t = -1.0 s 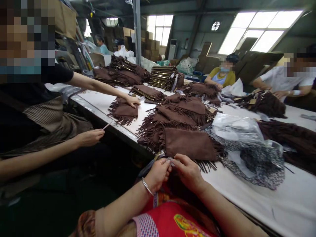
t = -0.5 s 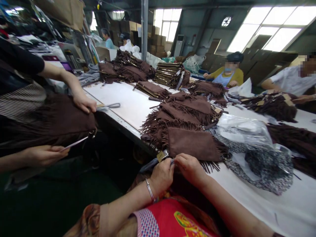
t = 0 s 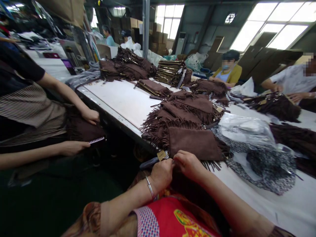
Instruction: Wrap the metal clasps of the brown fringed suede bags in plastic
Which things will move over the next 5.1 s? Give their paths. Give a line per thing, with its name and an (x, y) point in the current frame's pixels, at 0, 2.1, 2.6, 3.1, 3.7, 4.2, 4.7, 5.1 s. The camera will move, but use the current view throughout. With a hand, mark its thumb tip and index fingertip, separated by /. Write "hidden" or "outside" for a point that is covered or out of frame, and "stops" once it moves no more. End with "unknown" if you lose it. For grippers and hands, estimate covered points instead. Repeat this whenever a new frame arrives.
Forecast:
right hand: (176, 161)/(175, 164) (306, 162)/(299, 166) (290, 167)/(286, 171) (303, 182)/(295, 183) (176, 163)/(179, 170) (174, 162)/(179, 170) (177, 166)/(177, 172) (177, 170)/(174, 174)

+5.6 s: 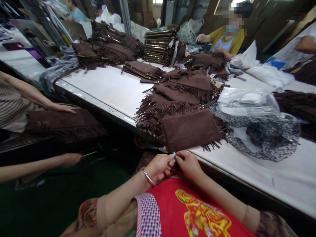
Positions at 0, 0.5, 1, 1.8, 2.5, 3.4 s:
brown fringed suede bag: (191, 130) (190, 132) (190, 132) (189, 137) stops
left hand: (175, 154)/(174, 161) (175, 156)/(175, 164) (178, 157)/(177, 166) (178, 163)/(180, 168) (174, 163)/(176, 167) (179, 167)/(179, 171)
right hand: (177, 157)/(173, 159) (172, 158)/(175, 160) (176, 157)/(178, 162) (178, 157)/(180, 164) (172, 159)/(173, 161) (174, 164)/(173, 163)

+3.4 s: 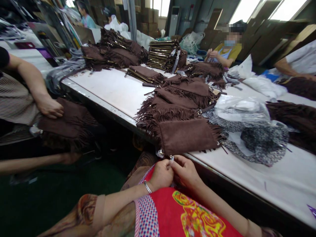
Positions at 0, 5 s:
left hand: (175, 165)/(175, 169) (191, 81)/(197, 79)
right hand: (170, 162)/(169, 162) (224, 140)/(222, 138)

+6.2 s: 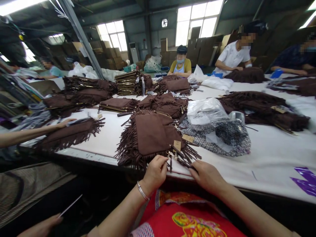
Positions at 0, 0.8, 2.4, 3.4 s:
brown fringed suede bag: (154, 134) (151, 133) (151, 133) (158, 126)
left hand: (167, 163)/(171, 160) (164, 158)/(166, 158) (158, 146)/(163, 150) (148, 143)/(145, 140)
right hand: (191, 168)/(194, 173) (191, 168)/(196, 177) (185, 179)/(184, 183) (171, 186)/(172, 190)

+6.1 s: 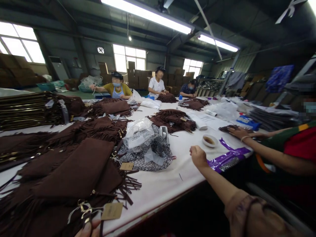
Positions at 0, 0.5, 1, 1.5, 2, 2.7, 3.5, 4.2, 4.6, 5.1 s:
brown fringed suede bag: hidden hidden (82, 168) (74, 174) (68, 178) (57, 187) (55, 191) (60, 189) (64, 186) (62, 188)
clear plastic sleeve: hidden hidden hidden hidden (130, 223) outside outside outside outside outside
right hand: (192, 146)/(191, 151) (203, 142)/(208, 146) (176, 148)/(180, 153) (155, 162)/(157, 160) (128, 211)/(129, 206) outside outside outside outside outside

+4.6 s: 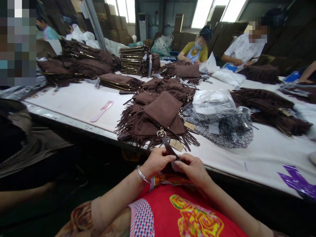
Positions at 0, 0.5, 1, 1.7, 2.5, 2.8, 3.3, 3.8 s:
clear plastic sleeve: (176, 165) (176, 168) (176, 160) (175, 160) (179, 157) (172, 159) (174, 159) (164, 158)
left hand: (176, 158)/(177, 156) (163, 135)/(164, 136) (168, 137)/(165, 136) (163, 126)/(164, 132) (164, 133)/(164, 134) (162, 135)/(162, 136) (160, 134)/(162, 136) (160, 132)/(162, 132)
right hand: (176, 162)/(173, 159) (176, 162)/(173, 165) (168, 138)/(167, 143) (167, 135)/(167, 141) (164, 129)/(163, 131) (161, 130)/(161, 128) (162, 131)/(164, 133) (163, 136)/(165, 141)

